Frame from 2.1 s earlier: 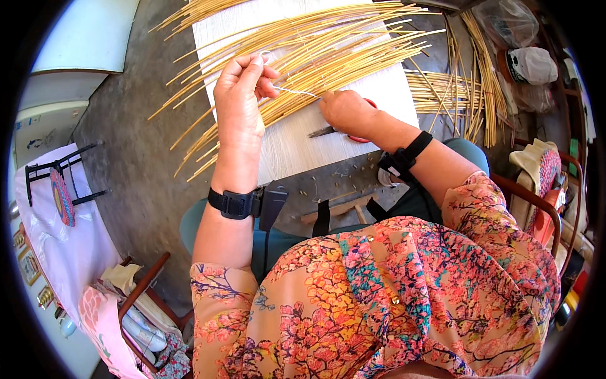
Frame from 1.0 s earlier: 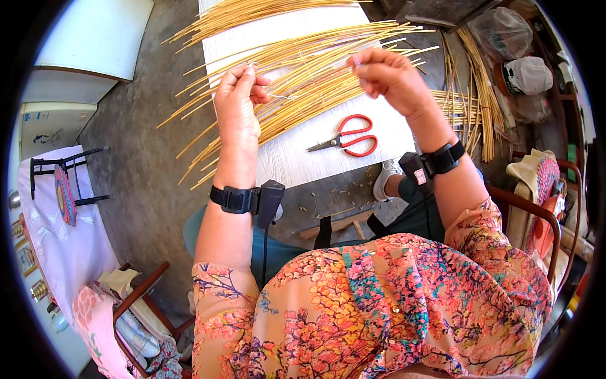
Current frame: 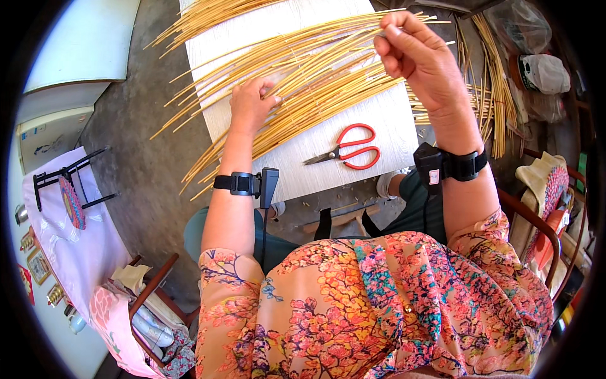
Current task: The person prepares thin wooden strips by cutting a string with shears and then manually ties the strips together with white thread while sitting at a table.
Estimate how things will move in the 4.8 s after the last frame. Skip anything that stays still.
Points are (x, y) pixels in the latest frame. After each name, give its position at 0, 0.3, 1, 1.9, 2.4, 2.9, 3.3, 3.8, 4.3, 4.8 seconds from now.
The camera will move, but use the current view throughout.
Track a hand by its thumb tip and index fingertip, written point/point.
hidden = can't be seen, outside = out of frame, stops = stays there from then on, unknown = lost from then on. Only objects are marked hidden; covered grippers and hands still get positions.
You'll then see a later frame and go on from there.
white thread: (327, 64) (310, 84) (295, 97) (283, 93) (285, 91) (290, 92) stops
left hand: (273, 97)/(268, 87) (278, 97)/(276, 91) (279, 98)/(277, 93) (275, 92)/(272, 89) (274, 91)/(271, 94) (279, 90)/(276, 93) stops
right hand: (396, 24)/(384, 23) (334, 53)/(333, 59) (310, 101)/(309, 104) (308, 101)/(301, 96) (303, 89)/(302, 85) (307, 99)/(306, 105) (305, 102)/(305, 107) (306, 102)/(306, 109) (299, 103)/(301, 110) (306, 105)/(303, 111)

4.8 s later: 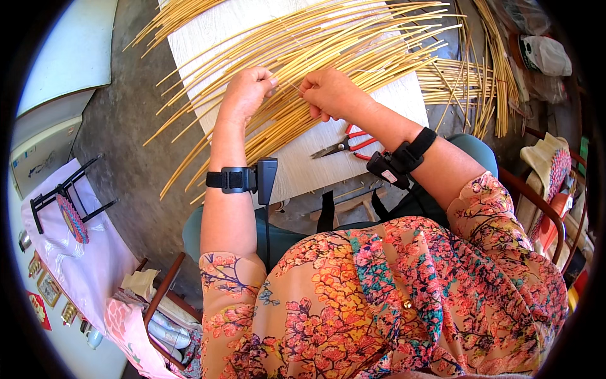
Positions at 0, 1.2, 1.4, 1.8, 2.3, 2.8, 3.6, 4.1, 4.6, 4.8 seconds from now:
left hand: (277, 80)/(273, 87) (282, 82)/(279, 87) (281, 82)/(278, 88) (280, 82)/(277, 89) (281, 81)/(277, 89) (282, 83)/(277, 91) (276, 77)/(274, 74) stops

